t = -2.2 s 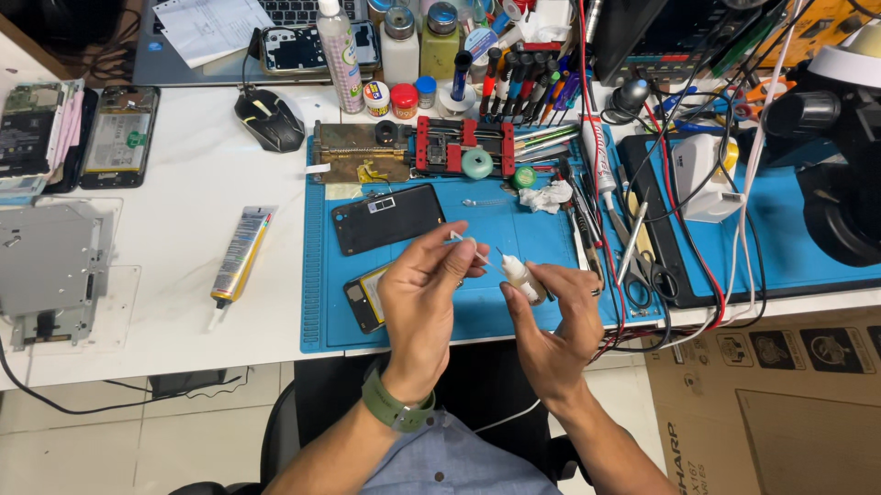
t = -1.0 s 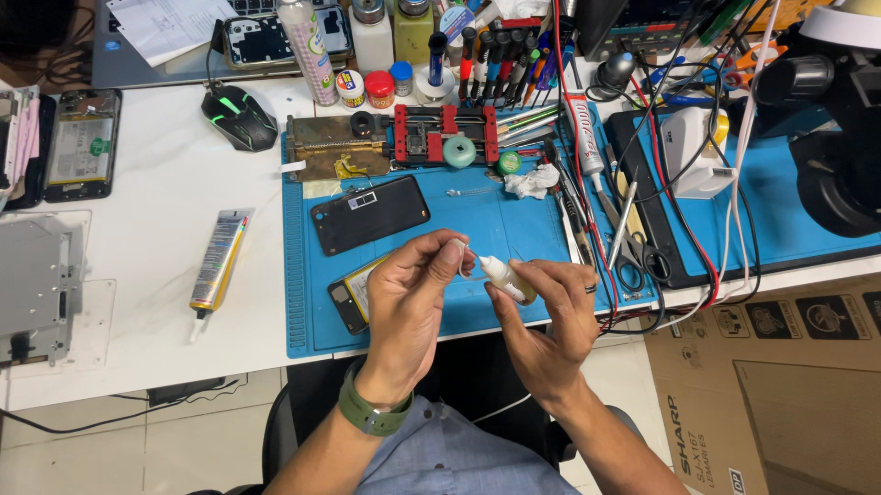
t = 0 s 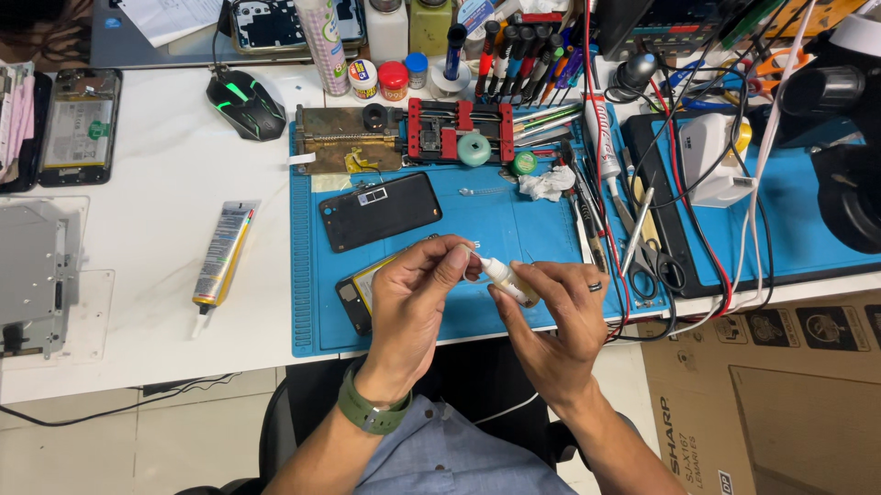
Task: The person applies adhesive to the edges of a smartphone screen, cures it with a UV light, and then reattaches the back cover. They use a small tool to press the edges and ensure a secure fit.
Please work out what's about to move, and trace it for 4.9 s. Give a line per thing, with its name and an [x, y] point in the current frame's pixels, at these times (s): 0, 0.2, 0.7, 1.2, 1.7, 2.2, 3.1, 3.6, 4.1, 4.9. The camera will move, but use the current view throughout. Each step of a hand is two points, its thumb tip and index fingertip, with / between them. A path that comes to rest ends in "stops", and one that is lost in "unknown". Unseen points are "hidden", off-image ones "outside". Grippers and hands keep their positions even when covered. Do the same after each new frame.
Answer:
small white glue bottle: [507, 281] [495, 278] [421, 85] [415, 80] stops
smartphone with yellow-edged battery: [358, 297] [358, 297] [358, 297] [388, 274] [417, 284] [438, 272] [443, 258] [449, 250] stops
grey corded UV lamp: [633, 76] [633, 76] [633, 76] [633, 76] [633, 76] [632, 68] [540, 259] [527, 263] stops
left hand: [466, 251]/[473, 245] [461, 252]/[465, 248] [376, 275]/[363, 240] [402, 308]/[370, 253] [406, 305]/[402, 293] [425, 289]/[427, 274] [437, 279]/[443, 270] [446, 277]/[453, 274] [447, 275]/[455, 270] [451, 285]/[447, 275]
right hand: [496, 284]/[512, 267] [486, 283]/[500, 265] [413, 94]/[435, 102] [418, 90]/[442, 106] [595, 117]/[600, 160] [623, 66]/[661, 46] [564, 262]/[586, 259] [532, 266]/[580, 249] [527, 262]/[579, 245] [519, 265]/[575, 245]

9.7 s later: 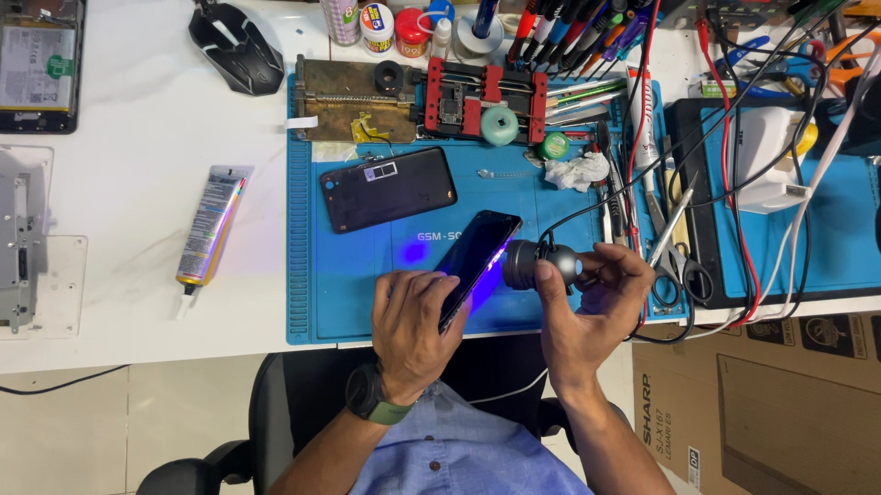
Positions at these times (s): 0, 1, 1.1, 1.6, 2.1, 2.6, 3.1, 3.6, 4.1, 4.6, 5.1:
smartphone with yellow-edged battery: [475, 263] [475, 263] [475, 263] [475, 263] [474, 263] [445, 264] [444, 264] [386, 286] [407, 331] [398, 322] [409, 330]
grey corded UV lamp: [542, 265] [546, 264] [546, 263] [546, 264] [627, 245] [681, 52] stops
black-handled needle tool: hidden hidden hidden hidden [564, 284] [564, 284] [564, 284] [564, 284] [610, 237] hidden hidden
left hand: [470, 284]/[459, 276] [468, 283]/[460, 275] [469, 284]/[461, 276] [469, 285]/[459, 277] [467, 280]/[454, 284] [447, 280]/[427, 280] [447, 283]/[427, 281] [360, 296]/[346, 301] [392, 348]/[379, 329] [382, 341]/[364, 323] [399, 359]/[371, 342]
right hand: [542, 258]/[604, 248] [550, 258]/[605, 252] [549, 258]/[606, 252] [550, 260]/[606, 254] [649, 248]/[688, 249] outside [673, 25]/[728, 1] [596, 229]/[616, 218] [594, 212]/[601, 211] [588, 135]/[591, 121] [579, 165]/[574, 150]

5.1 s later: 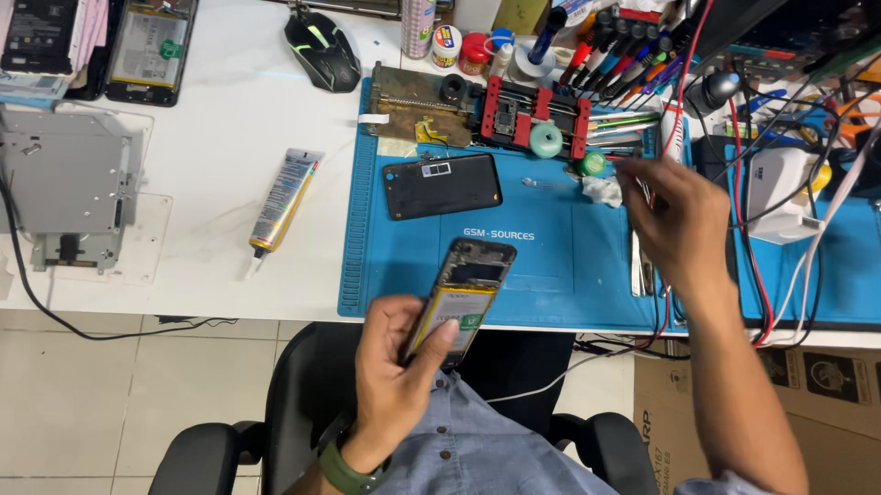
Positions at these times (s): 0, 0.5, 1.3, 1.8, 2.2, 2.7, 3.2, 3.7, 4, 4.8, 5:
smartphone with yellow-edged battery: [460, 305] [529, 370] [433, 326] [404, 353] [404, 336] [411, 323] [408, 326] [410, 338] [415, 356] [419, 373] [422, 371]
black phone back cover: [442, 186] [442, 186] [442, 186] [441, 187] [492, 255] [491, 255] [491, 255] [499, 258] [547, 243] [548, 267] [553, 272]
small silver SIM tray: [436, 169] [436, 169] [436, 169] [436, 169] [490, 236] [485, 225] [479, 214] [474, 203] stops
left hand: [451, 329]/[424, 314] [492, 399]/[493, 396] [436, 351]/[443, 307] [324, 316]/[405, 284] [322, 302]/[414, 275] [326, 292]/[415, 266] [324, 295]/[417, 264] [341, 286]/[433, 267] [350, 286]/[443, 278] [355, 293]/[457, 289] [357, 292]/[457, 288]
right hand: [620, 178]/[615, 164] [571, 361]/[580, 308] [517, 233]/[524, 186] [458, 218]/[450, 141] [507, 292]/[508, 229] [487, 257]/[479, 241] [478, 220]/[471, 212] [511, 285]/[519, 230] [575, 265]/[555, 236] [615, 285]/[569, 261] [621, 294]/[577, 265]

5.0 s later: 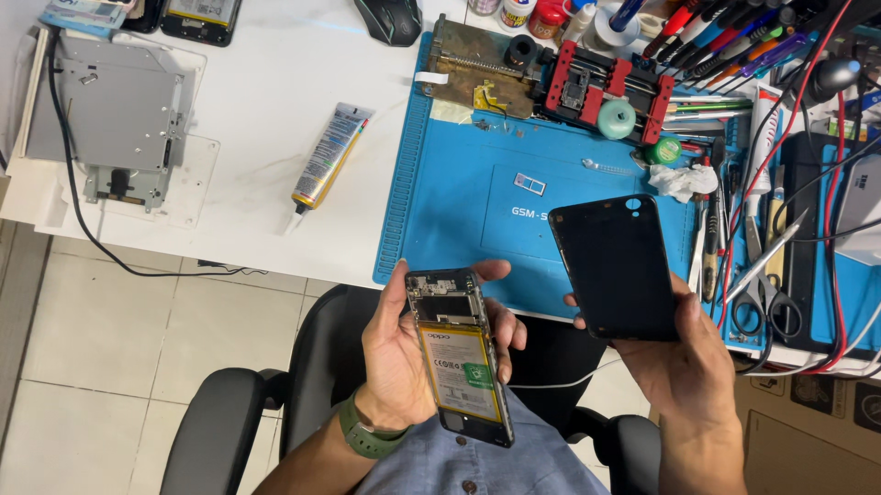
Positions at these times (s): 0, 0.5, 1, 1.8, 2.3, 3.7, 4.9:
smartphone with yellow-edged battery: [460, 356] [457, 321] [464, 317] [485, 367] [497, 386] [475, 376] [531, 362]
black phone back cover: [614, 268] [521, 318] [471, 314] [490, 371] [498, 382] [476, 370] [533, 357]
left hand: [400, 265]/[506, 273] [398, 286]/[484, 254] [405, 299]/[468, 246] [475, 361]/[471, 311] [497, 393]/[495, 350] [489, 386]/[480, 350] [494, 369]/[525, 328]
right hand: [689, 302]/[641, 264] [547, 407]/[544, 341] [475, 380]/[476, 333] [547, 407]/[494, 362] [527, 411]/[533, 384] [508, 398]/[519, 366] [560, 377]/[570, 352]

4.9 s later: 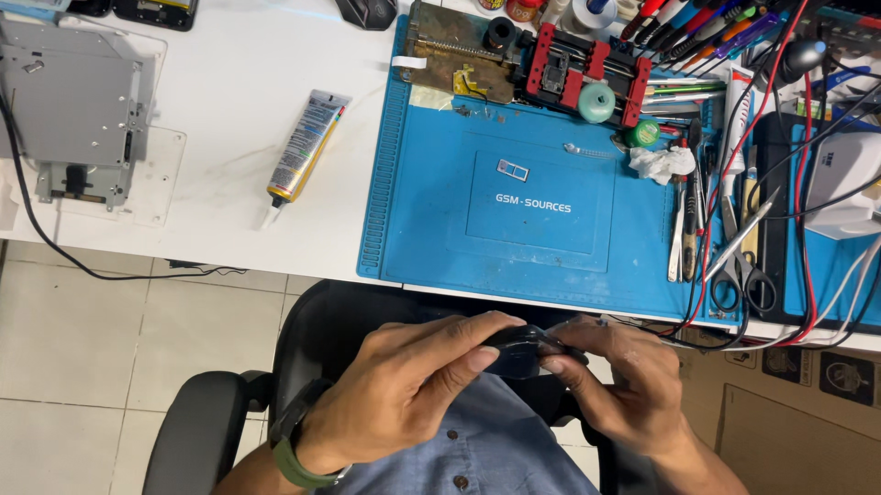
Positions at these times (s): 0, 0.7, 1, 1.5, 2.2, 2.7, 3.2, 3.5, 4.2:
smartphone with yellow-edged battery: [520, 351] [508, 369] [504, 370] [503, 368] [500, 368] [507, 347] [572, 307] [585, 295] [595, 303]
black phone back cover: [523, 345] [508, 363] [505, 365] [503, 362] [500, 363] [507, 339] [572, 302] [585, 291] [591, 294]
left hand: [484, 360]/[514, 316] [521, 383]/[508, 332] [519, 388]/[505, 334] [514, 386]/[500, 334] [508, 385]/[498, 335] [532, 365]/[507, 285] [557, 352]/[552, 298] [545, 352]/[549, 301] [546, 346]/[538, 323]
right hand: [549, 364]/[558, 338] [535, 397]/[559, 373] [532, 400]/[557, 379] [529, 398]/[553, 377] [523, 398]/[546, 377] [550, 363]/[567, 330] [571, 317]/[563, 315] [583, 314]/[571, 307] [592, 329]/[587, 317]

